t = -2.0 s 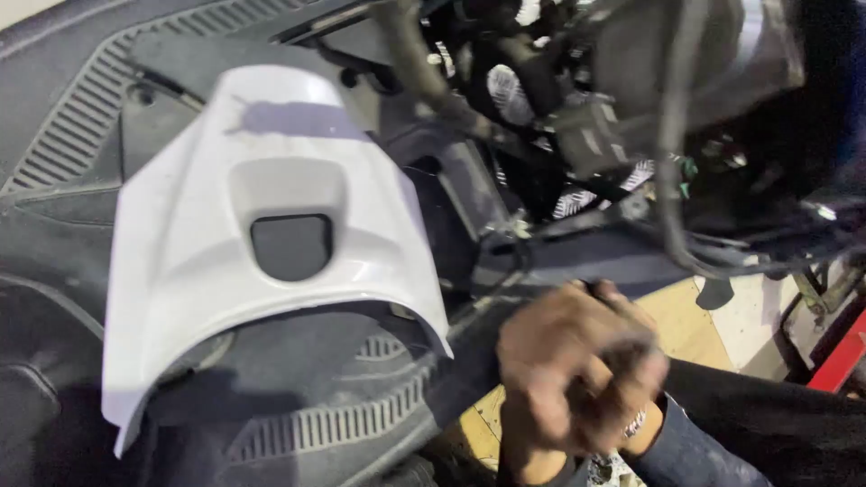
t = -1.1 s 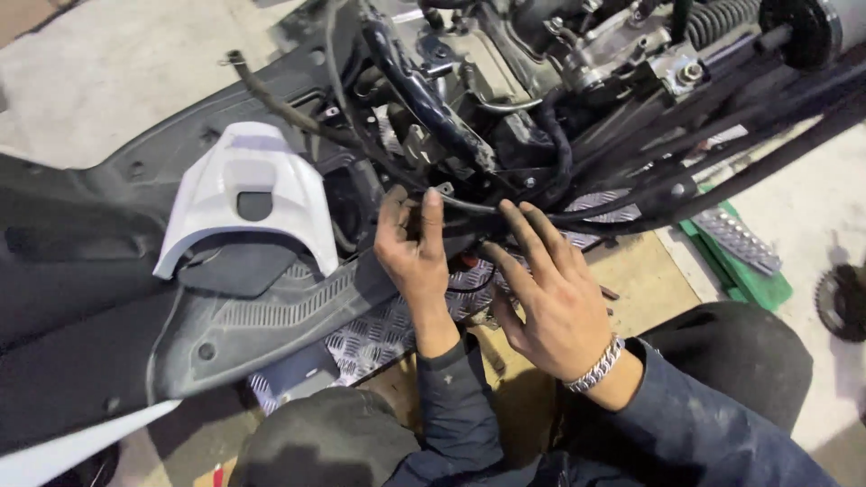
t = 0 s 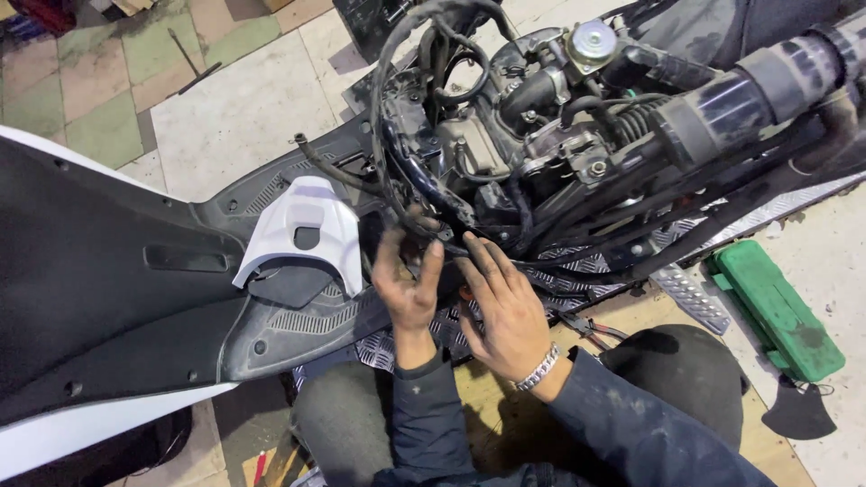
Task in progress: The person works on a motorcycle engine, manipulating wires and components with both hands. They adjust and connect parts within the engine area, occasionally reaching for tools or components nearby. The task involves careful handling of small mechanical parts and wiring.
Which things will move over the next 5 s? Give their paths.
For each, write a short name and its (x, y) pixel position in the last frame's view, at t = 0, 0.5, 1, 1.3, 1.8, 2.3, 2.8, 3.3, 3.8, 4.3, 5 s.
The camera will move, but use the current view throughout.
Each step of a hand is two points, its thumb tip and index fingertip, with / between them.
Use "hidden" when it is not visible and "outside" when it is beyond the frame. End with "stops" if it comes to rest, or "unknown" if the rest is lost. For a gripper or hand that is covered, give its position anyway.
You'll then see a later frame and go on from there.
long black cable with metal end: (403, 216) (416, 222) (429, 222) (435, 227) (439, 227) (431, 229) (447, 226) (465, 233) (449, 243) (447, 247) (410, 283)
left hand: (436, 233)/(417, 215) (509, 90)/(486, 46) (548, 122)/(537, 108) (560, 100)/(552, 106) (572, 113)/(560, 118) (552, 145)/(543, 118) (572, 133)/(557, 121) (575, 114)/(559, 127) (529, 157)/(509, 140) (483, 189)/(470, 177) (412, 185)/(431, 176)
right hand: (458, 306)/(454, 257) (456, 304)/(450, 257) (456, 307)/(451, 258) (458, 311)/(451, 263) (457, 313)/(452, 264) (454, 317)/(450, 267) (452, 312)/(449, 270) (453, 310)/(450, 267) (452, 311)/(448, 270) (455, 320)/(452, 280) (450, 345)/(442, 300)

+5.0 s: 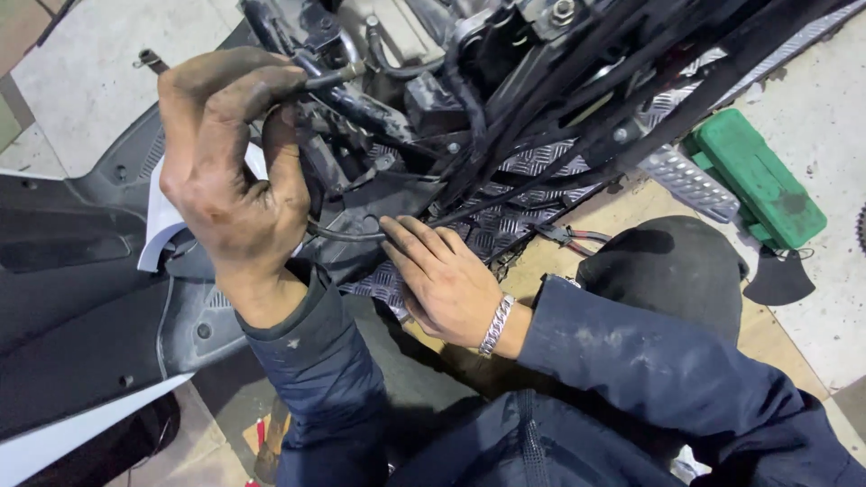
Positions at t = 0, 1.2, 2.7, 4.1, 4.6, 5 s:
long black cable with metal end: (327, 233) (350, 234) (370, 213) (359, 219) (365, 224) (343, 231)
left hand: (275, 94)/(291, 71) (250, 100)/(263, 83) (235, 115)/(247, 99) (371, 88)/(359, 68) (502, 93)/(480, 78) (543, 79)/(515, 73)
right hand: (405, 292)/(384, 242) (511, 157)/(539, 174) (455, 224)/(472, 215) (451, 227)/(461, 224) (779, 204)/(769, 200) (684, 131)/(688, 107)

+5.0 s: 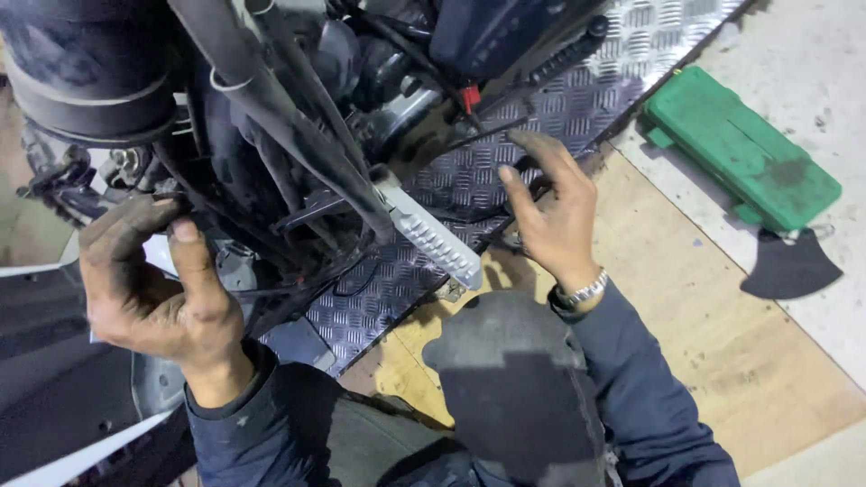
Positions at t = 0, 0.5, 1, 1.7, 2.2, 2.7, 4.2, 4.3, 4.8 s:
thin black rubber hose: (453, 97) (402, 98) (439, 144) (416, 67) (401, 19) (236, 1) outside outside outside
left hand: (178, 219)/(163, 213) (179, 218)/(175, 217) (168, 239)/(161, 227) (29, 214)/(28, 197) outside (44, 45)/(55, 35) (40, 74)/(42, 70) (42, 73)/(40, 69) outside
right hand: (502, 168)/(509, 138) (435, 166)/(440, 155) (470, 96)/(488, 96) outside outside (373, 7)/outside outside outside outside

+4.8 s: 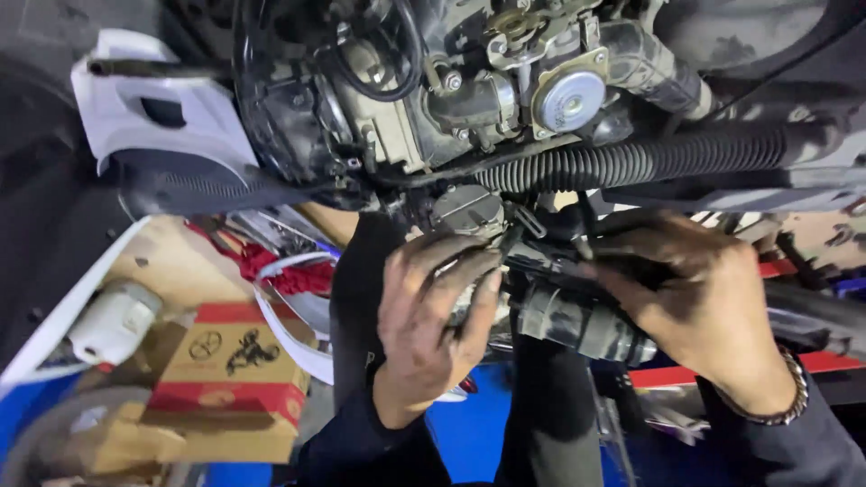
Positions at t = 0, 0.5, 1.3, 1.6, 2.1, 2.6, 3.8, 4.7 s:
thin black rubber hose: (586, 223) (588, 227) (574, 241) (494, 281) (467, 271) (464, 271) (475, 252) (501, 259)
left hand: (495, 271)/(486, 254) (603, 267)/(580, 244) (536, 283)/(511, 281) (488, 295)/(465, 304) (462, 276)/(451, 290) (453, 275)/(457, 292) (456, 263)/(458, 269) (475, 261)/(476, 265)
right hand: (586, 271)/(594, 251) (643, 224)/(633, 179) (600, 236)/(619, 199) (517, 319)/(494, 287) (490, 297)/(477, 286) (478, 287)/(473, 286) (499, 286)/(489, 284) (515, 317)/(523, 269)

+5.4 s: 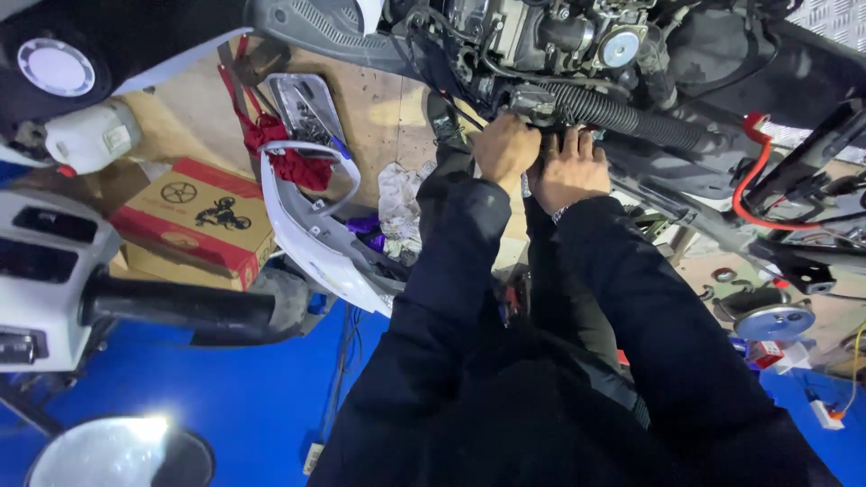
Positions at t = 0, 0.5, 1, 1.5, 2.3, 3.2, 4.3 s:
long black cable with metal end: (440, 89) (443, 89) (444, 97) (425, 83) (466, 72) (466, 79) (439, 71)
left hand: (530, 128)/(526, 138) (506, 96)/(500, 113) (475, 62)/(443, 51) (426, 64)/(421, 57) (470, 73)/(470, 67) (474, 88)/(459, 95) (461, 88)/(448, 76)
right hand: (536, 171)/(555, 139) (540, 156)/(557, 141) (535, 164)/(561, 145) (534, 165)/(560, 145) (539, 156)/(557, 141) (534, 164)/(555, 148) (539, 153)/(555, 147)

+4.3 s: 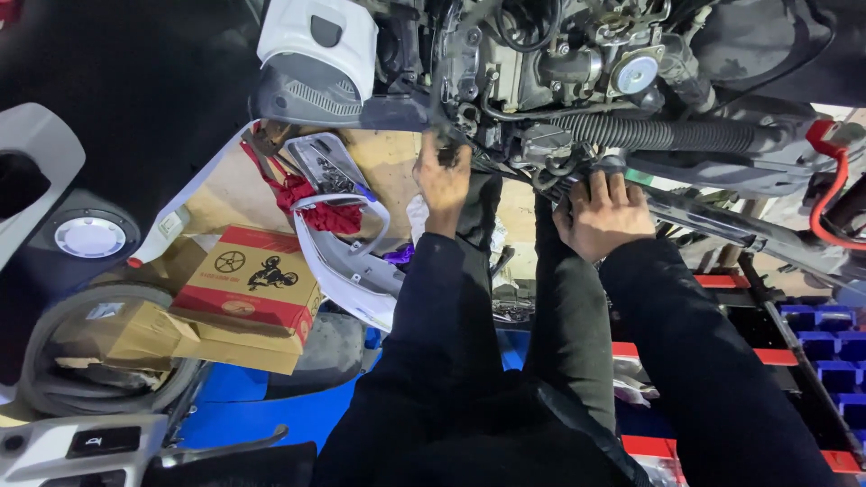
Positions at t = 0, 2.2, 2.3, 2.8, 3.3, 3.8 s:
long black cable with metal end: (441, 115) (430, 147) (427, 148) (433, 146) (489, 129) (491, 111)
left hand: (464, 142)/(449, 134) (431, 23)/(427, 5) (426, 32)/(426, 16) (429, 28)/(400, 4) (476, 2)/outside outside/(420, 3)
right hand: (562, 201)/(579, 193) (560, 207)/(574, 196) (557, 211)/(576, 184) (557, 209)/(577, 183) (564, 200)/(579, 193) (678, 48)/(703, 9)

